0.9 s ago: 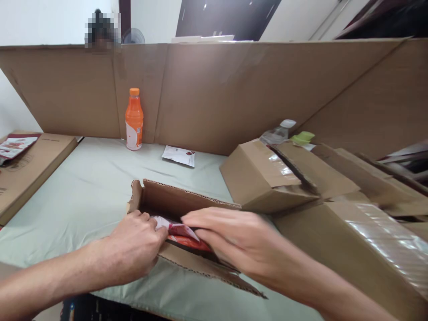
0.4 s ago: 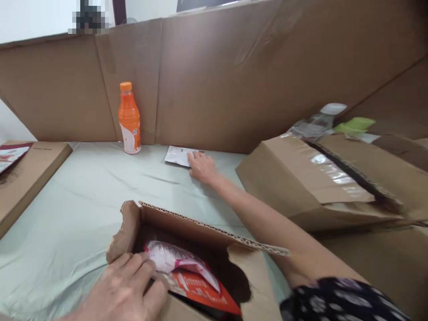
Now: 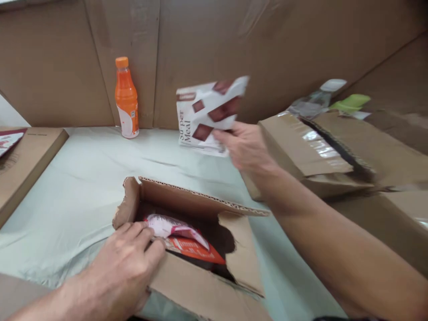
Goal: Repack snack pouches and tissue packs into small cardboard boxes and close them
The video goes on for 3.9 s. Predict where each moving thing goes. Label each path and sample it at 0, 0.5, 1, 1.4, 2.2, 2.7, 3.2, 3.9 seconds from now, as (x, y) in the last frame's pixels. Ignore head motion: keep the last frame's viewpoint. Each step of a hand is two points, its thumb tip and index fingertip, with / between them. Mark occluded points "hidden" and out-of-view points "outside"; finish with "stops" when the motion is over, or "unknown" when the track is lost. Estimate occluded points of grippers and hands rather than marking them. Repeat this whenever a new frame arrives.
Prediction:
small cardboard box: (191, 250) (189, 249) (187, 248) (188, 243) (190, 243) (187, 237) (173, 221) (405, 288)
white and brown Super Meal pouch: (209, 114) (176, 221) (179, 222) (181, 227) (181, 227) hidden hidden hidden
left hand: (139, 273)/(159, 256) (140, 268)/(157, 252) (136, 272)/(161, 263) (122, 260)/(111, 232) (139, 231)/(131, 200) (144, 225)/(155, 203) (140, 211)/(149, 196) (220, 242)/(216, 206)
right hand: (212, 133)/(202, 131) (206, 226)/(196, 229) (211, 224)/(204, 221) (225, 248)/(205, 236) (295, 259)/(266, 239) (232, 267)/(212, 235) (207, 275)/(186, 222) outside

